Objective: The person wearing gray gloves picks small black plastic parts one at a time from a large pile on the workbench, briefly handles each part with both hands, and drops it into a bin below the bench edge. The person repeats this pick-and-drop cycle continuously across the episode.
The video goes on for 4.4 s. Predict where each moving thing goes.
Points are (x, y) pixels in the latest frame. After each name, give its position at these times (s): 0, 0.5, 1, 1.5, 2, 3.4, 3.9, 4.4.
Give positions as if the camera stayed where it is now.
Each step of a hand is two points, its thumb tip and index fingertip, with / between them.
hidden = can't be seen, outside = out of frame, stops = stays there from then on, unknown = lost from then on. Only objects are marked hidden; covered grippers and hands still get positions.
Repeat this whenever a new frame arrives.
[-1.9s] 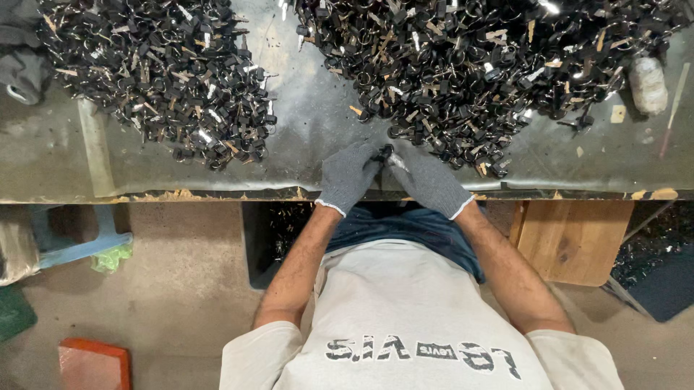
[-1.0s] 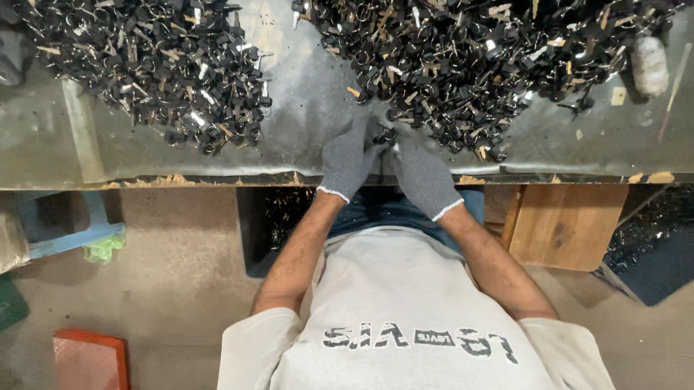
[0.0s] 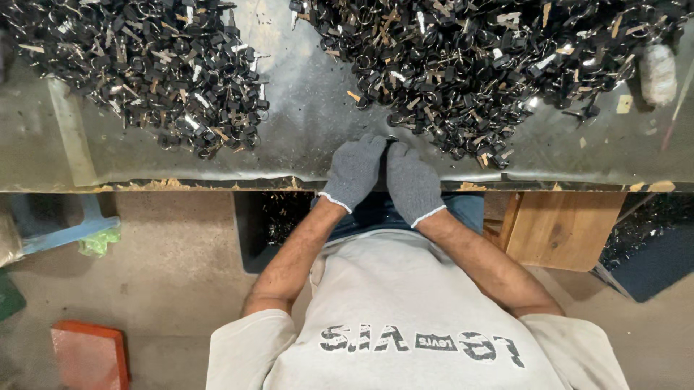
black-headed keys on a ring: (388, 144) (388, 149) (388, 148) (391, 145) (392, 148) (386, 145) (390, 159) (387, 153)
left hand: (377, 154)/(382, 144) (382, 159)/(382, 150) (376, 162)/(369, 143) (378, 159)/(382, 152) (378, 160)/(384, 152) (376, 164)/(386, 150) (378, 166)/(371, 164) (379, 168)/(375, 168)
right hand: (402, 160)/(407, 151) (405, 172)/(405, 154) (394, 173)/(399, 150) (399, 163)/(405, 157) (398, 163)/(405, 159) (388, 170)/(395, 157) (403, 174)/(409, 162) (387, 176)/(394, 160)

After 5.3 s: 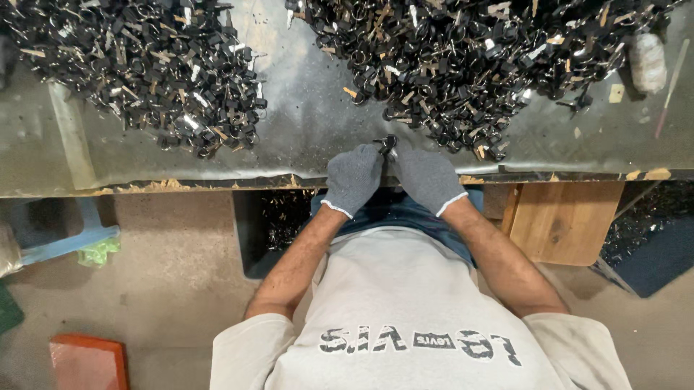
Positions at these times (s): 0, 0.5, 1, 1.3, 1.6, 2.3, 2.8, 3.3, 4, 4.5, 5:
left hand: (379, 158)/(373, 158) (379, 161)/(375, 158) (382, 162)/(371, 161) (379, 164)/(375, 163) (381, 161)/(376, 160) (378, 164)/(375, 163) (383, 169)/(382, 162) (382, 155)/(371, 137) (380, 150)/(382, 145) (380, 151)/(384, 145) (377, 156)/(386, 139)
right hand: (398, 167)/(401, 146) (401, 160)/(400, 133) (407, 166)/(414, 141) (400, 166)/(403, 154) (404, 160)/(409, 153) (392, 161)/(395, 120) (398, 165)/(401, 131) (396, 164)/(403, 135) (400, 147)/(405, 129) (401, 153)/(402, 132) (384, 165)/(393, 156)

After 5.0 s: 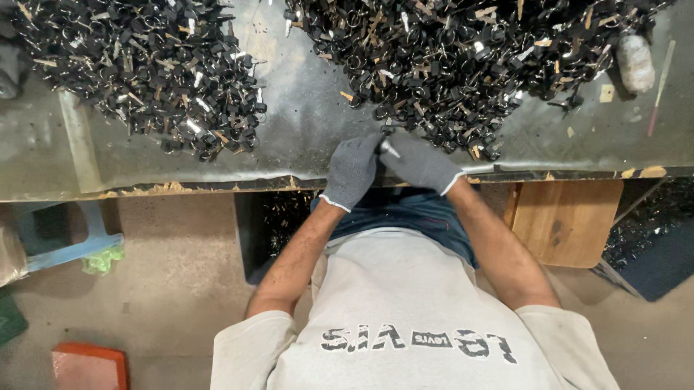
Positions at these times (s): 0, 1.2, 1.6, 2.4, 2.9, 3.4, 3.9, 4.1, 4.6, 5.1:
black-headed brass keys on a ring: (354, 100) (354, 100) (352, 98) (384, 146) (381, 136) (382, 138) (382, 137) (382, 133) (385, 152) (385, 148)
left hand: (372, 155)/(380, 137) (379, 158)/(373, 160) (341, 106)/(340, 83) (376, 153)/(382, 142) (375, 154)/(377, 147) (376, 154)/(378, 148) (376, 156)/(376, 136) (375, 158)/(384, 141) (377, 159)/(369, 160) (377, 159)/(372, 157)
right hand: (379, 164)/(388, 155) (397, 154)/(399, 147) (386, 160)/(394, 131) (396, 157)/(397, 131) (393, 162)/(395, 134) (401, 172)/(405, 130) (400, 156)/(404, 139) (396, 159)/(398, 145) stops

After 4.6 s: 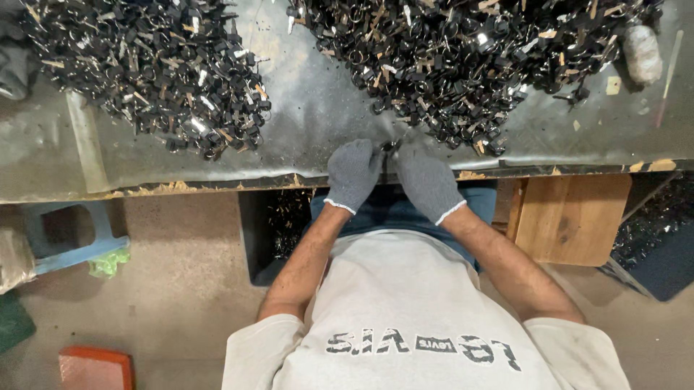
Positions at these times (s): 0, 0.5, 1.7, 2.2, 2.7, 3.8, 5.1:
black-headed brass keys on a ring: (388, 147) (388, 143) (391, 145) (389, 133) (389, 130) (389, 136) hidden
black-headed silver keys on a ring: hidden hidden (382, 105) (382, 105) (382, 105) (382, 105) (381, 140)
left hand: (381, 153)/(373, 154) (381, 153)/(376, 151) (379, 152)/(372, 139) (377, 151)/(380, 139) (377, 149)/(378, 144) (378, 154)/(376, 148) (365, 142)/(373, 122)
right hand: (398, 161)/(404, 136) (397, 156)/(401, 138) (394, 165)/(401, 141) (398, 155)/(400, 147) (400, 150)/(403, 136) (394, 156)/(403, 138) (383, 174)/(387, 159)

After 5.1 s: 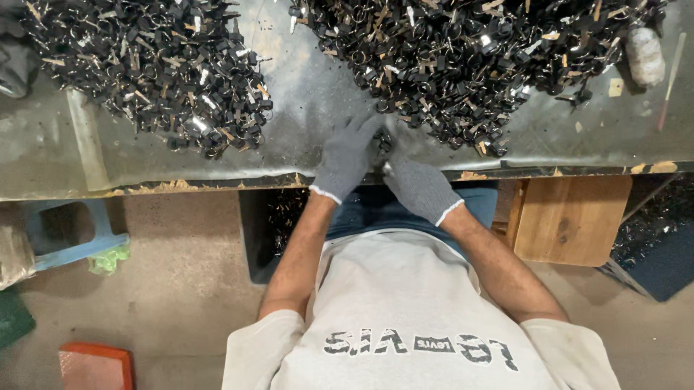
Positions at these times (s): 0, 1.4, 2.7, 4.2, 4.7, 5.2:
black-headed silver keys on a ring: (383, 141) (250, 135) stops
left hand: (367, 144)/(375, 123) (402, 152)/(412, 139) (377, 145)/(375, 139) (372, 151)/(378, 127) (378, 153)/(376, 134) (382, 158)/(379, 157)
right hand: (385, 175)/(389, 160) (404, 181)/(406, 174) (392, 154)/(400, 129) (400, 153)/(407, 137) (399, 144)/(412, 132) (397, 154)/(402, 129)

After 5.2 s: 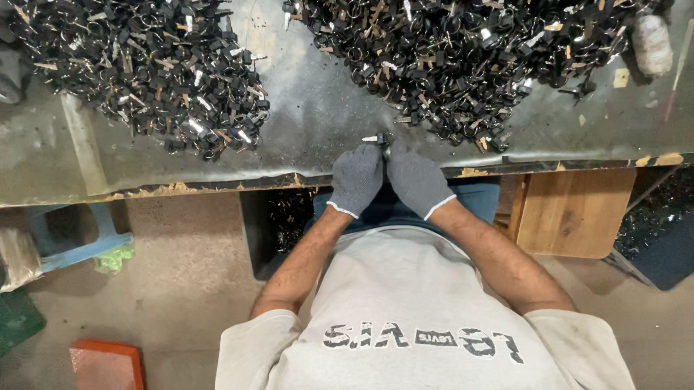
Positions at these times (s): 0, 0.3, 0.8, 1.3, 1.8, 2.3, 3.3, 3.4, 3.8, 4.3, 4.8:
left hand: (381, 158)/(377, 157) (381, 158)/(374, 159) (383, 135)/(394, 114) (380, 144)/(379, 138) (380, 146)/(382, 141) (374, 151)/(386, 134) (382, 157)/(376, 160) (384, 156)/(376, 160) (403, 129)/(404, 112) (379, 153)/(377, 138) (373, 154)/(378, 131)
right hand: (396, 154)/(400, 129) (400, 149)/(401, 121) (381, 175)/(391, 161) (390, 148)/(401, 143) (399, 148)/(403, 139) (389, 157)/(397, 148) (395, 158)/(397, 132) (403, 151)/(410, 138) (404, 166)/(407, 135) (406, 164)/(423, 127) (399, 156)/(409, 137)

